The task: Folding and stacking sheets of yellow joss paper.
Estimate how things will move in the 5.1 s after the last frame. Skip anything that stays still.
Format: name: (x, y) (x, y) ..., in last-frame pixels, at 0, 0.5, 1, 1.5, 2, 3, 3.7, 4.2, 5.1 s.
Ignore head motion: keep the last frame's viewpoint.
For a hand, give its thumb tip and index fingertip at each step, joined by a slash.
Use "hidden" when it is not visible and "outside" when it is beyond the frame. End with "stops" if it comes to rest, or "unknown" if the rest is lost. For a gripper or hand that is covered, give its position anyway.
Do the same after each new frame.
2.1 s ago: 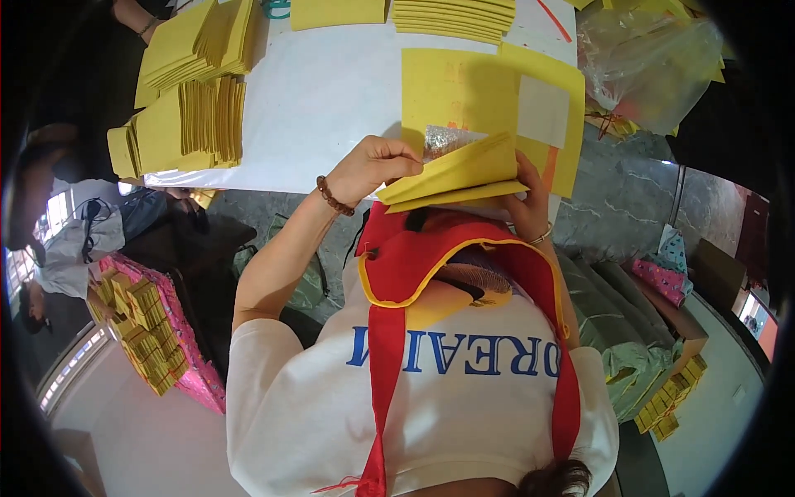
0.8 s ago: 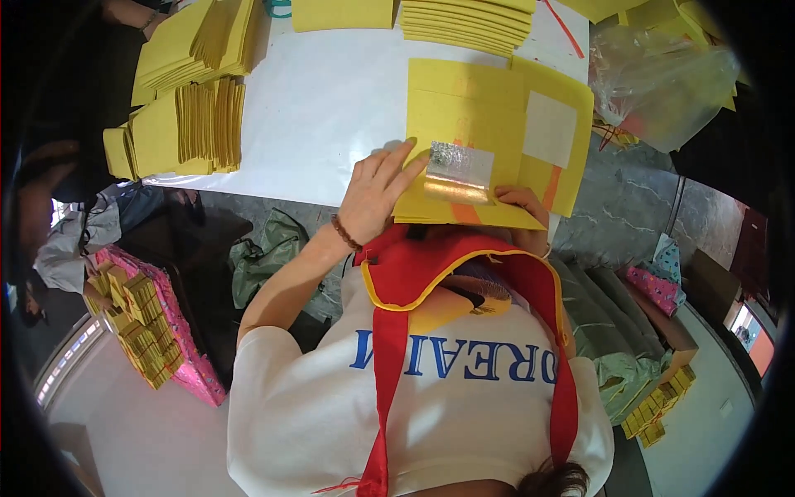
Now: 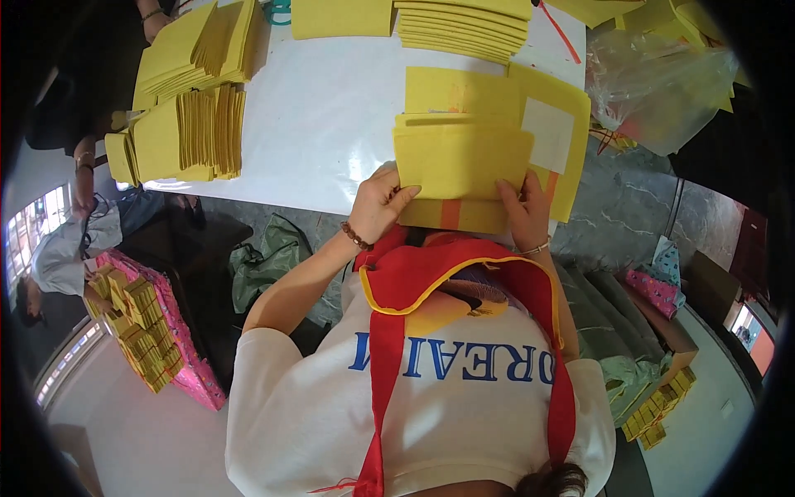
bunch of yellow joss paper sheets: (462, 159) (454, 155) (452, 150) (453, 148) (450, 152) (341, 3) (346, 6) (344, 9) (342, 27)
left hand: (415, 193)/(417, 179) (411, 176)/(392, 138) (476, 186)/(485, 141) (459, 178)/(478, 148) (442, 201)/(457, 165) (325, 29)/(340, 2) (336, 44)/(350, 12) (345, 41)/(355, 11) (400, 168)/(395, 132)
right hand: (501, 184)/(505, 167) (496, 174)/(505, 150) (494, 172)/(503, 150) (452, 176)/(471, 130) (461, 172)/(471, 130) (515, 171)/(512, 160) (512, 168)/(510, 157) (520, 169)/(519, 156) (496, 181)/(496, 158)

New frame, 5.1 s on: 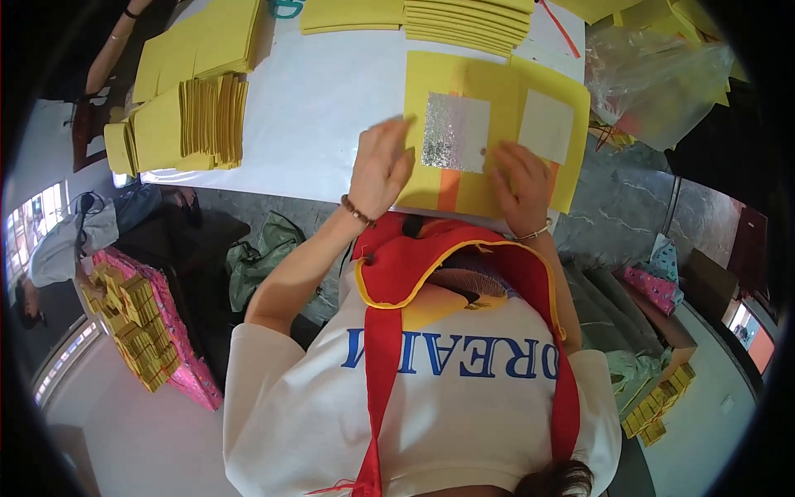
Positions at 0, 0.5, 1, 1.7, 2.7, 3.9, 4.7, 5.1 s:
left hand: (404, 157)/(400, 121) (411, 192)/(414, 183) (410, 176)/(410, 172) (413, 217)/(436, 204) (414, 199)/(418, 192) (412, 195)/(427, 185) (413, 206)/(432, 189) (415, 207)/(428, 191)
right hand: (500, 171)/(500, 148) (510, 169)/(493, 163) (491, 185)/(493, 160) (494, 188)/(490, 175) (497, 179)/(492, 165) stops

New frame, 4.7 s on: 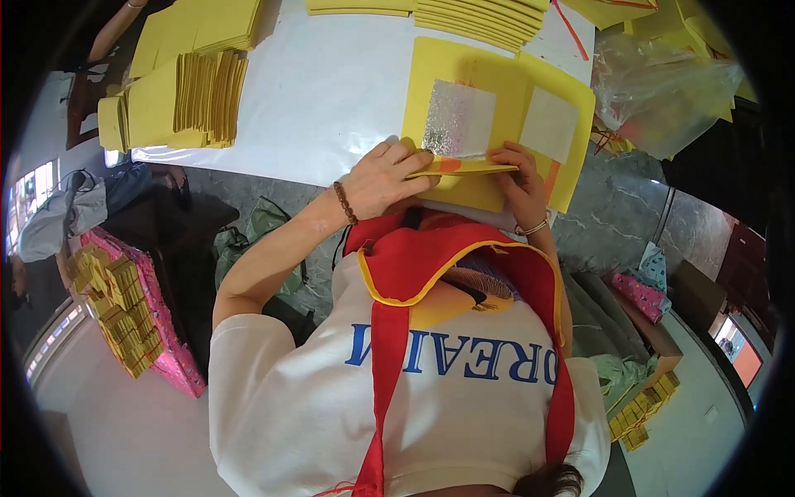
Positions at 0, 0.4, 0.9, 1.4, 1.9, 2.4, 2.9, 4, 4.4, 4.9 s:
left hand: (411, 195)/(432, 179) (412, 196)/(428, 180) (413, 169)/(418, 162) (405, 162)/(425, 140) (407, 170)/(413, 158) (412, 127)/(402, 136) (411, 124)/(403, 131) (460, 155)/(471, 117) (456, 152)/(468, 124) (459, 155)/(469, 124)
right hand: (495, 174)/(494, 159) (498, 175)/(495, 159) (501, 179)/(498, 156) (499, 173)/(503, 149) (483, 192)/(487, 171) (494, 162)/(508, 132) (491, 151)/(500, 132) (488, 158)/(493, 150) (456, 142)/(474, 110) (454, 150)/(474, 113)

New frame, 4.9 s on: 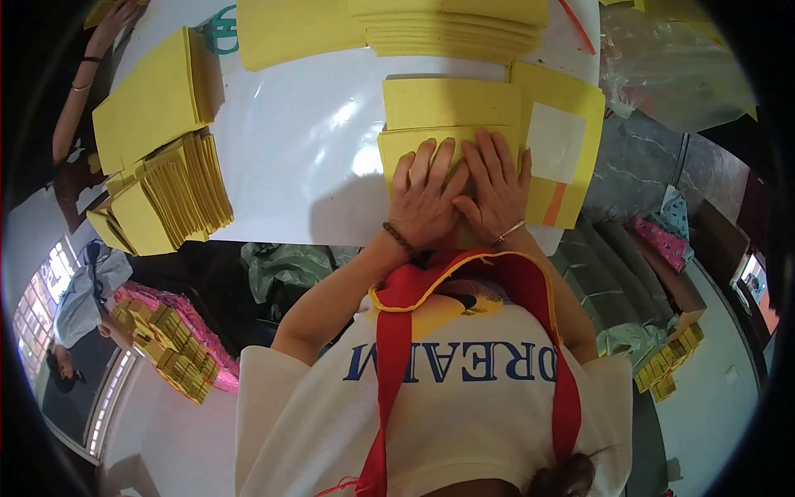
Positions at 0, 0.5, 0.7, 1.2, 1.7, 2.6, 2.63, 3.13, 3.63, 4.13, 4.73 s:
bunch of yellow joss paper sheets: (447, 168) (447, 169) (448, 172) (445, 176) (263, 1) (300, 9) (300, 17) (301, 16) (294, 52) stops
left hand: (457, 193)/(463, 161) (438, 216)/(449, 170) (437, 209)/(448, 166) (439, 194)/(456, 163) (268, 34)/outside (289, 41)/(311, 3) (291, 44)/(313, 7) (290, 50)/(309, 7) (376, 159)/(362, 112) (394, 182)/(384, 151) (417, 235)/(414, 225)
right hand: (450, 197)/(468, 143) (439, 198)/(465, 144) (440, 195)/(466, 140) (501, 173)/(509, 126) (515, 160)/(509, 136) (493, 168)/(486, 153) (492, 168)/(485, 153) (494, 180)/(490, 164) (514, 179)/(519, 154) (506, 182)/(508, 159) (513, 187)/(496, 181)

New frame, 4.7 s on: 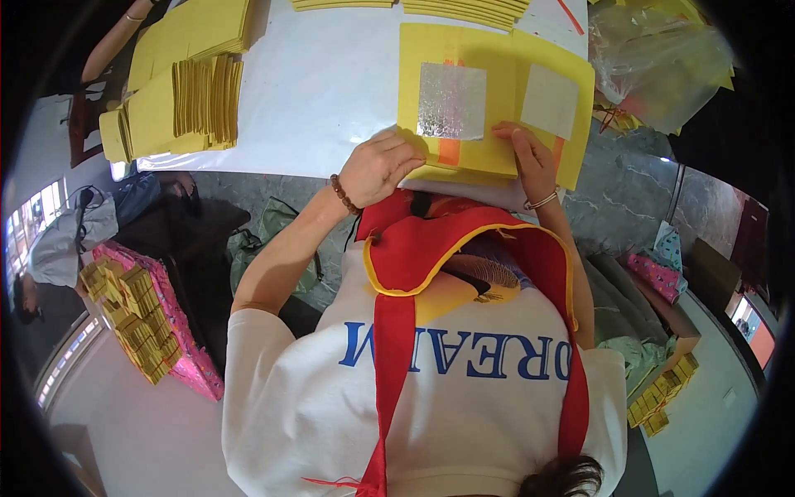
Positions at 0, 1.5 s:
left hand: (418, 169)/(416, 160) (396, 141)/(417, 123)
right hand: (514, 134)/(498, 133) (503, 150)/(507, 126)

